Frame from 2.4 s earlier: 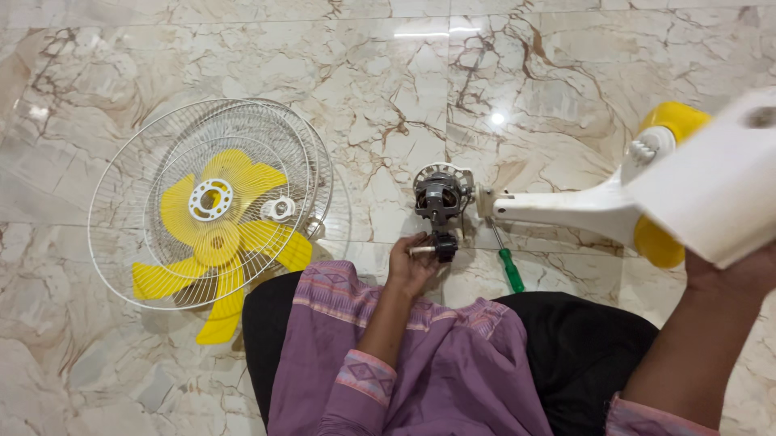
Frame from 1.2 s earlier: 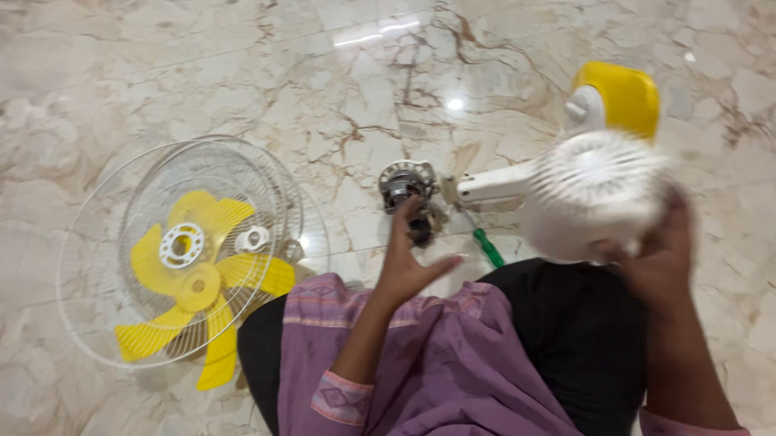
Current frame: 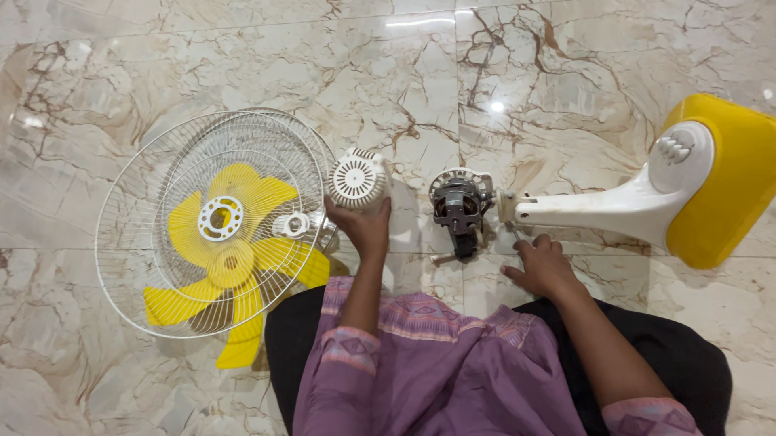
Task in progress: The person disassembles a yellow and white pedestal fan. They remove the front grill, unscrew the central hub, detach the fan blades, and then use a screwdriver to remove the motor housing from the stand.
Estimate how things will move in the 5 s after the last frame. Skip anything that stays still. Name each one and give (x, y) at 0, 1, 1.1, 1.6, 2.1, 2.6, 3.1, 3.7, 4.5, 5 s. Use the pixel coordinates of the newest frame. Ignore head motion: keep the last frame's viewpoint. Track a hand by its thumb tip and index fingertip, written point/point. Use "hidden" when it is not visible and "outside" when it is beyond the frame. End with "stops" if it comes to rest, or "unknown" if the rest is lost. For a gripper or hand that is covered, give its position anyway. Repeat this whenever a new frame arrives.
yellow and white fan stand with motor: (612, 211) (620, 222) (622, 225) (633, 237) (651, 207) (639, 221) (641, 207) (639, 189) (613, 169) (605, 159)
green-handled screwdriver: hidden (516, 277) (517, 276) (518, 265) (528, 251) hidden hidden (535, 258) (558, 243) (558, 243)
left hand: (388, 202)/(328, 197) (453, 209)/(450, 213) (453, 213)/(451, 211) (463, 229)/(451, 208) (469, 245)/(451, 191) (469, 257)/(446, 205) (471, 233)/(454, 189) (468, 207)/(464, 186) (457, 184)/(457, 186) (452, 174)/(450, 179)
right hand: (505, 273)/(518, 247) (505, 291)/(507, 267) (505, 292)/(507, 269) (493, 270)/(503, 257) (502, 249)/(514, 231) (507, 261)/(511, 247) (514, 253)/(516, 236) (507, 266)/(513, 242) (485, 252)/(489, 214) (473, 264)/(473, 223)

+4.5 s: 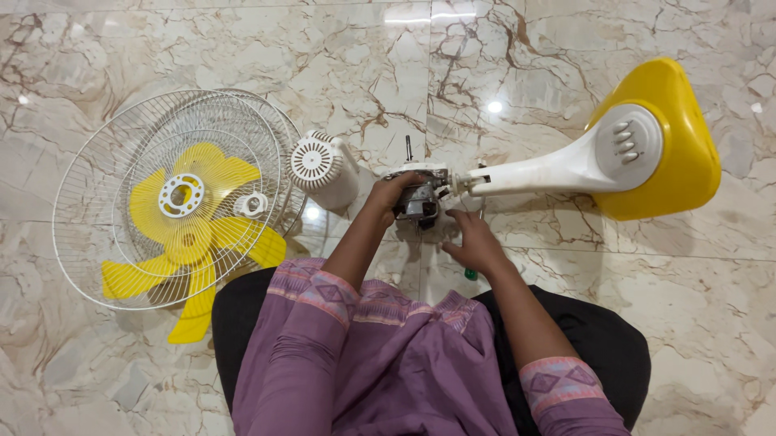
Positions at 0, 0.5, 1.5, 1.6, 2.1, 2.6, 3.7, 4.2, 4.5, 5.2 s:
yellow and white fan stand with motor: (564, 171) (560, 163) (550, 161) (551, 159) (548, 157) (550, 168) stops
green-handled screwdriver: (474, 252) (474, 252) (474, 252) (474, 252) (474, 252) (474, 252) (474, 252) (474, 252) (471, 236) (474, 235)
left hand: (419, 178)/(421, 180) (417, 169)/(417, 173) (408, 174)/(396, 184) (410, 191)/(388, 193) (414, 255)/(411, 235) (413, 257)/(411, 247) (370, 191)/(372, 192) (369, 195)/(352, 184) (358, 199)/(367, 198) (394, 229)/(383, 228)
right hand: (443, 246)/(450, 210) (430, 257)/(433, 217) (436, 250)/(436, 217) (438, 253)/(434, 217) (445, 239)/(438, 225) (445, 249)/(438, 234) (433, 229)/(438, 195) (454, 227)/(473, 201) (473, 253)/(486, 235) (469, 253)/(485, 234)

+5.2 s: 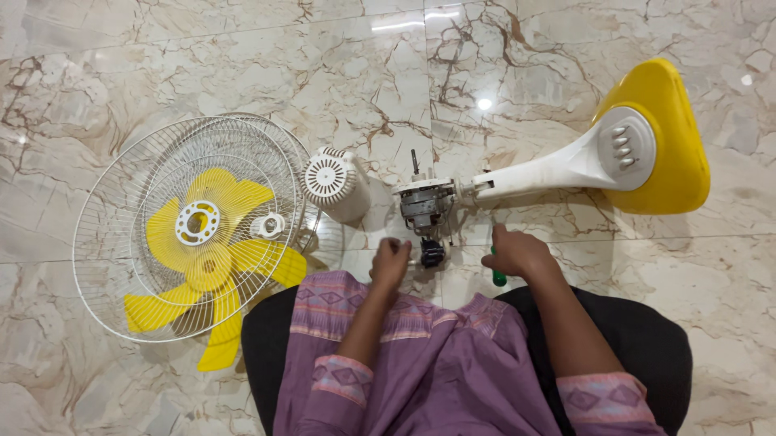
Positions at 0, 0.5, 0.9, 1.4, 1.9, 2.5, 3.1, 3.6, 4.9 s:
yellow and white fan stand with motor: (558, 170) (560, 182) (562, 193) (584, 228) (563, 235) (545, 221) (532, 220) (531, 222) (538, 228)
green-handled screwdriver: (497, 252) (529, 280) (572, 267) (576, 238) (543, 211) (542, 215) (478, 228) (449, 222) (435, 243)
left hand: (409, 244)/(397, 243) (397, 181)/(399, 195) (404, 205)/(406, 206) (417, 252)/(402, 221) (407, 253)/(393, 229) (386, 253)/(369, 231) (360, 248)/(358, 236) (439, 252)/(426, 227) (453, 255)/(440, 231)
right hand: (488, 262)/(501, 241) (533, 290)/(524, 276) (565, 269)/(547, 275) (614, 254)/(565, 228) (546, 219)/(547, 207) (556, 218)/(554, 215) (482, 242)/(487, 233) (458, 219)/(468, 219) (457, 243)/(465, 237)

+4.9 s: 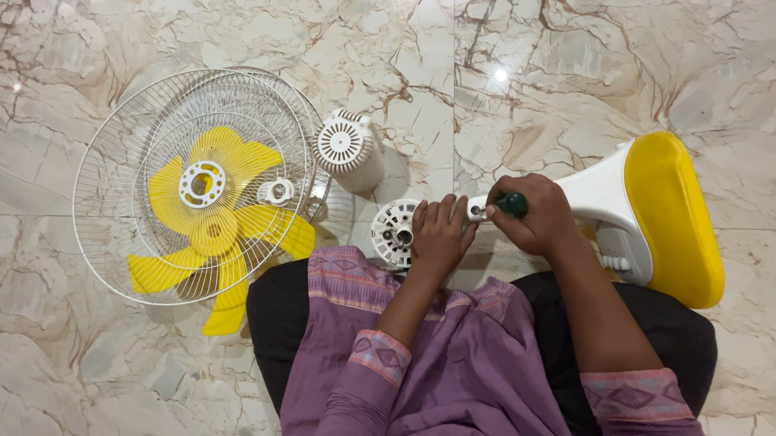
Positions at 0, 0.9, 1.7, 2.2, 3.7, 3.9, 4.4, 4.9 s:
green-handled screwdriver: (501, 207) (503, 207) (483, 219) (504, 203) (487, 221) (485, 224) (495, 200) (486, 211)
right hand: (487, 211)/(495, 204) (490, 211)/(503, 201) (476, 249)/(496, 228) (496, 178)/(498, 195) (499, 229)/(485, 230) (499, 231)/(493, 244) (513, 169)/(510, 169) (509, 185)/(481, 206)

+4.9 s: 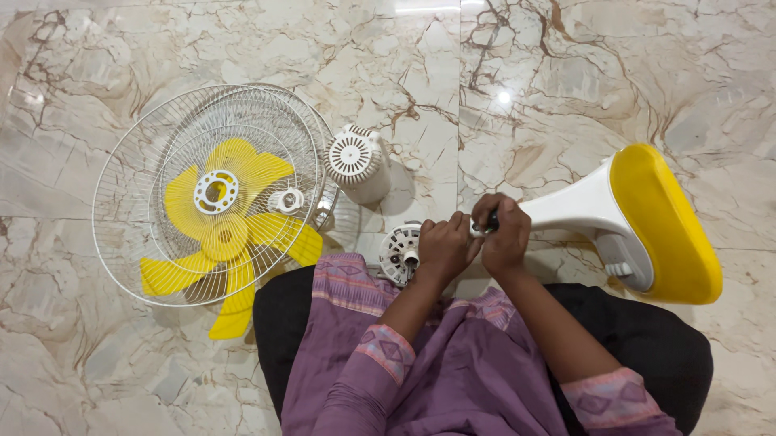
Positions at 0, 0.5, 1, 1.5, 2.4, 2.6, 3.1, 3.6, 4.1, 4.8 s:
green-handled screwdriver: (490, 223) (497, 216) (496, 226) (492, 226) (485, 227) (492, 225) (495, 228) (486, 216) (462, 238) (495, 210)
left hand: (481, 239)/(466, 225) (483, 239)/(467, 222) (482, 238)/(467, 224) (481, 239)/(469, 220) (486, 236)/(469, 224) (486, 236)/(468, 224) (484, 239)/(468, 222) (485, 239)/(468, 228) (480, 232)/(468, 203) (483, 237)/(466, 225)
right hand: (512, 198)/(485, 218) (521, 187)/(516, 196) (525, 213)/(512, 207) (478, 228)/(472, 248) (506, 204)/(486, 220) (511, 196)/(496, 221) (491, 202)/(504, 234) (496, 193)/(503, 193) (471, 206)/(464, 210) (482, 194)/(500, 190)

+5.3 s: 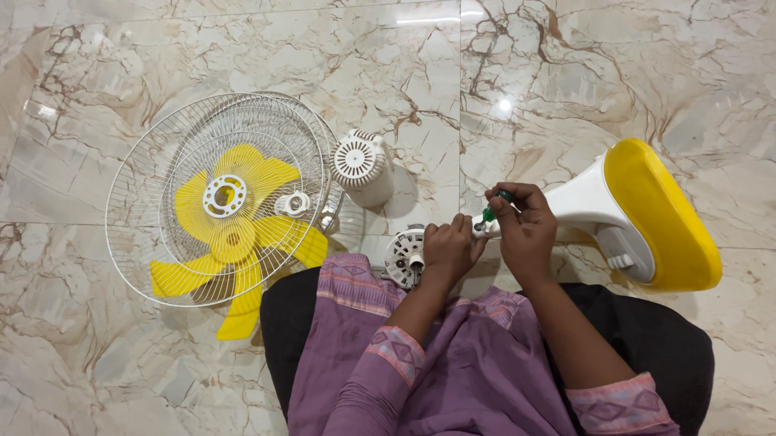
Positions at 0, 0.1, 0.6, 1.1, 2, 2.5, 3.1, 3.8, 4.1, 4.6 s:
right hand: (495, 200)/(500, 189) (497, 199)/(498, 190) (505, 188)/(478, 194) (483, 188)/(502, 174) (496, 186)/(482, 178) (497, 194)/(478, 203) (491, 198)/(514, 195) (504, 199)/(509, 178) (509, 208)/(499, 189) (513, 213)/(508, 194)

